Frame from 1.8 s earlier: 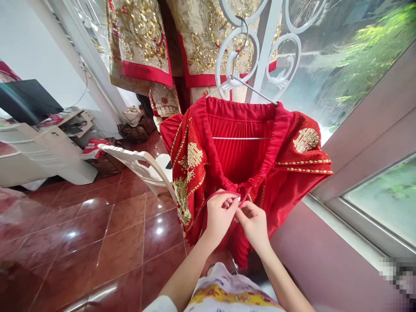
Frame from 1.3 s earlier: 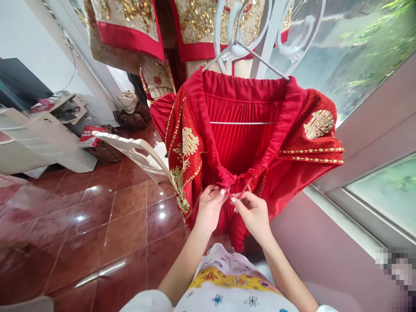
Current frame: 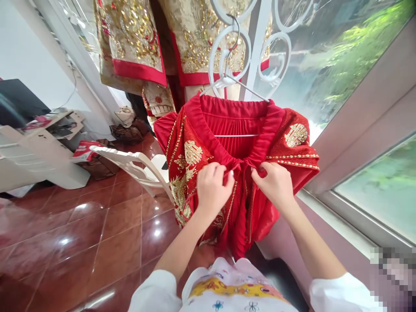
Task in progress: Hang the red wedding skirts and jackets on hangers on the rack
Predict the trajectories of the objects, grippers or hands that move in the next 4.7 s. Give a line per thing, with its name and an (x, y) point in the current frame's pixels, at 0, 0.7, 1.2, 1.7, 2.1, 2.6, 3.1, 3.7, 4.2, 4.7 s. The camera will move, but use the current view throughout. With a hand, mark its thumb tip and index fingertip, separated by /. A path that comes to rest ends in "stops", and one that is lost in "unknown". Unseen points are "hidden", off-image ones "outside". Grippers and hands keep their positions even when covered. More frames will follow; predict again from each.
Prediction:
red pleated skirt with gold embroidery: (237, 173) (237, 180) (236, 184) (236, 183) (236, 183) (236, 187) (238, 190) (236, 192) (226, 174) (222, 190)
left hand: (226, 173)/(224, 171) (238, 160)/(223, 160) (227, 153)/(232, 153) (242, 160)/(244, 161) (239, 162)/(242, 161) (236, 161)/(235, 162) (239, 160)/(230, 159) (205, 134)/(212, 125) (175, 84)/(178, 84) (184, 99)/(184, 97)
right hand: (256, 170)/(260, 175) (260, 166)/(261, 164) (257, 165)/(247, 167) (249, 160)/(239, 153) (247, 157)/(242, 161) (252, 159)/(251, 162) (262, 171)/(262, 165) (287, 143)/(281, 128) (286, 84)/(283, 85) (284, 109)/(277, 103)

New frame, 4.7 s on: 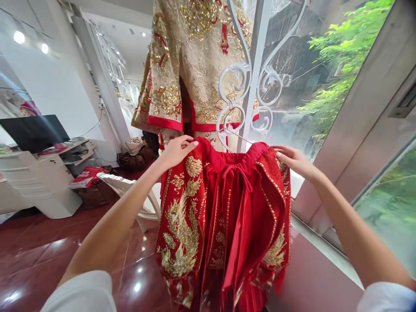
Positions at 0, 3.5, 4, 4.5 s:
red pleated skirt with gold embroidery: (224, 221) (243, 208) stops

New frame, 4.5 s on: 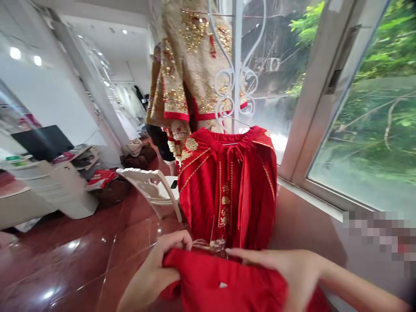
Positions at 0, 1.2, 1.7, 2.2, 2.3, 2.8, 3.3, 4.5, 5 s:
red jacket with gold embroidery: (228, 284) (187, 130) (177, 162) (197, 164) (196, 165) (200, 163) (190, 155) (193, 156) (192, 149)
left hand: (181, 267)/(185, 257) (180, 131)/(177, 132) (186, 147)/(181, 143) (203, 124)/(203, 132) (206, 129)/(204, 137) (208, 137)/(208, 137) (200, 129)/(206, 131) (201, 133)/(209, 132) (202, 129)/(209, 129)
right hand: outside/(231, 264) (206, 121)/(202, 123) (206, 120)/(198, 125) (209, 108)/(209, 111) (210, 110)/(211, 113) (216, 108)/(215, 112) (232, 141)/(226, 146) (243, 134)/(246, 138) unknown

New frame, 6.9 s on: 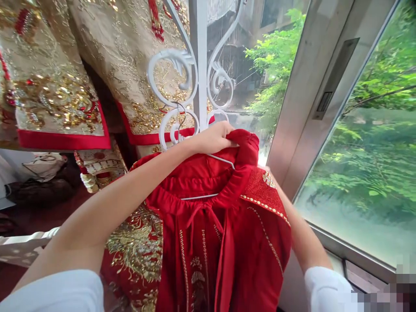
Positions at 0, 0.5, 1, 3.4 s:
red jacket with gold embroidery: (140, 238) (140, 248) (136, 254) (208, 232)
left hand: (240, 148)/(236, 152) (237, 156)/(231, 157) (244, 130)/(247, 132) (212, 217)/(216, 215)

